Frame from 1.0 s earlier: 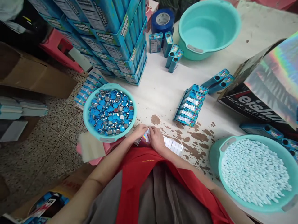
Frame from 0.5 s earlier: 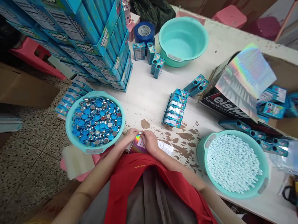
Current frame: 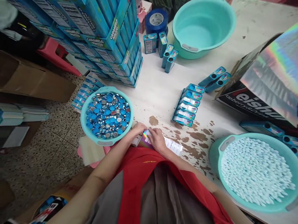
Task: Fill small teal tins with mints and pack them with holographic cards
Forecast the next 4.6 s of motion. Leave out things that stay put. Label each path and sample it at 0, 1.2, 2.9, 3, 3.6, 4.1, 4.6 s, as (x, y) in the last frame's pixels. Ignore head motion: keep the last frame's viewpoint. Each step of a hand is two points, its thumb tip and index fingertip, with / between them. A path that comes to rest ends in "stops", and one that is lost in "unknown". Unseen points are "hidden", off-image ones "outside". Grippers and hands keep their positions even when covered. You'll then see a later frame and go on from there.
small holographic sticker: hidden (156, 130) (191, 99) (189, 99) hidden hidden hidden
left hand: (147, 129)/(146, 130) (154, 130)/(155, 129) (189, 101)/(184, 96) (180, 106)/(177, 101) (145, 136)/(143, 136) (145, 131)/(143, 134) (144, 133)/(142, 135)
right hand: (149, 135)/(147, 128) (160, 128)/(160, 131) (199, 92)/(202, 94) (203, 94)/(203, 96) (175, 154)/(179, 151) (175, 156)/(180, 148) (168, 151)/(173, 147)

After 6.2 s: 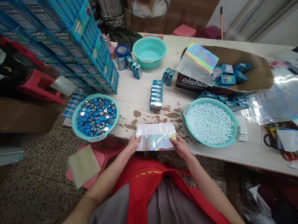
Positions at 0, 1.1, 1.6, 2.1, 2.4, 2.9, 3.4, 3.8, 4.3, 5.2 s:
holographic sticker sheet: (156, 137) (155, 143) (150, 157) (150, 157) (147, 150) (148, 145) (145, 138) (143, 131) (147, 131) (144, 131)
left hand: (142, 135)/(141, 137) (155, 135)/(154, 132) (154, 150)/(153, 149) (148, 148)/(149, 147) (147, 143)/(147, 142) (136, 137)/(135, 140) (131, 128)/(131, 129) (157, 123)/(156, 123) (139, 116)/(137, 117) (158, 122)/(157, 126)
right hand: (170, 137)/(169, 135) (168, 132)/(168, 136) (153, 148)/(154, 146) (147, 152)/(151, 153) (156, 141)/(156, 139) (157, 133)/(157, 133) (158, 127)/(162, 131) (161, 123)/(161, 127) (162, 123)/(161, 127) (160, 130)/(158, 126)

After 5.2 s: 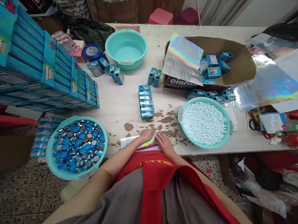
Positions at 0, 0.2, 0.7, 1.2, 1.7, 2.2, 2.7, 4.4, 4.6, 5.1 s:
tray of six teal tins: (146, 102) (146, 102) (146, 102) (146, 102) (146, 102) (146, 102) (146, 102) (149, 107) (133, 113) (3, 152)
small holographic sticker: hidden (159, 135) (150, 108) (142, 87) (143, 90) (141, 88) (141, 88) hidden hidden hidden
left hand: (154, 133)/(154, 136) (155, 131)/(155, 134) (152, 113)/(150, 113) (139, 92)/(138, 86) (141, 93)/(142, 96) (129, 80)/(133, 83) (137, 88)/(139, 91) (145, 102)/(141, 100) (126, 110)/(123, 102) outside/(11, 147)
right hand: (158, 141)/(155, 137) (161, 137)/(161, 139) (152, 107)/(154, 110) (146, 84)/(148, 87) (145, 85)/(149, 89) (147, 79)/(151, 83) (144, 86)/(145, 88) (147, 102)/(146, 103) (131, 106)/(130, 105) unknown

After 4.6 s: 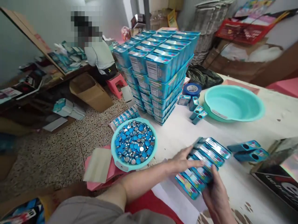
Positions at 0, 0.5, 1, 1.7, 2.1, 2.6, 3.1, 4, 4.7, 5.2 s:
tray of six teal tins: (203, 167) (115, 112) (119, 111) (121, 112) stops
small teal tin: (243, 147) (243, 147) (243, 147) (243, 147) (243, 147) (243, 147) (244, 142) (214, 145) (220, 144) (217, 146)
small teal tin: (252, 156) (252, 156) (252, 156) (252, 156) (252, 156) (252, 156) (253, 149) (214, 152) (221, 152) (217, 154)
small teal tin: (196, 113) (196, 113) (196, 113) (196, 113) (196, 113) (196, 113) (203, 113) (215, 129) (217, 129) (218, 130)
small teal tin: (200, 117) (200, 117) (200, 117) (200, 117) (200, 117) (200, 117) (204, 117) (215, 136) (218, 135) (217, 137)
small teal tin: (184, 100) (184, 100) (184, 100) (184, 100) (184, 100) (184, 100) (184, 100) (190, 99) (195, 105) (206, 125)
small teal tin: (194, 103) (194, 103) (194, 103) (194, 103) (194, 103) (194, 103) (194, 103) (194, 103) (200, 104) (212, 120)
left hand: (207, 166)/(200, 148) (118, 109)/(120, 112) (120, 109)/(122, 109) (122, 110)/(123, 109) (126, 126)/(125, 122) (201, 122)/(195, 106) (205, 121)/(205, 109) (194, 101)/(190, 95) (194, 107)/(201, 99) (214, 110)/(214, 115)

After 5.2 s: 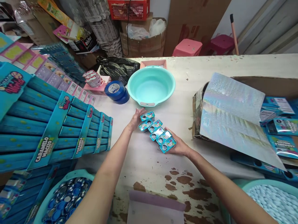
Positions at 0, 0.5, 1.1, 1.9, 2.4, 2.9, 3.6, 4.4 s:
small teal tin: (163, 138) (167, 170) (166, 184) stops
small teal tin: (168, 146) (169, 181) (167, 195) stops
small teal tin: (155, 126) (162, 151) (161, 160) stops
small teal tin: (157, 134) (162, 161) (161, 171) stops
small teal tin: (145, 125) (152, 146) (150, 157) (150, 157) (150, 157) (150, 157) (153, 159) (153, 161)
small teal tin: (147, 116) (159, 137) (160, 141) stops
handful of blue metal caps: hidden hidden (65, 220) outside outside outside outside (191, 219)
left hand: (140, 108)/(147, 109) (156, 127)/(163, 135) (80, 203)/(81, 195) outside/(147, 216) (172, 216)/(175, 215) (171, 207)/(176, 204) (152, 173)/(153, 170) (157, 155)/(153, 148)
right hand: (162, 149)/(164, 128) (162, 182)/(169, 155) (174, 222)/(174, 199) (138, 207)/(128, 207) (170, 199)/(167, 205) (180, 210)/(173, 206) (177, 213)/(178, 209) (185, 206)/(184, 198)

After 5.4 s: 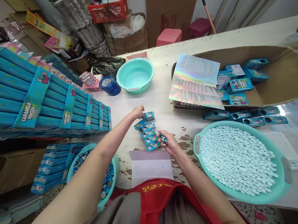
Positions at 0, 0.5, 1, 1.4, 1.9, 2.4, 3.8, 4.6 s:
handful of blue metal caps: (163, 139) (162, 142) (156, 151) (158, 146) hidden hidden (165, 154) (161, 157)
left hand: (144, 116)/(144, 112) (145, 118)/(145, 114) (154, 149)/(154, 147) (142, 128)/(143, 128) (145, 129)/(145, 124) (144, 116)/(143, 117) (144, 135)/(143, 130) (151, 144)/(150, 143)
right hand: (159, 130)/(159, 132) (159, 133)/(158, 135) (149, 141)/(149, 143) (152, 136)/(154, 138) (153, 118)/(154, 119) unknown

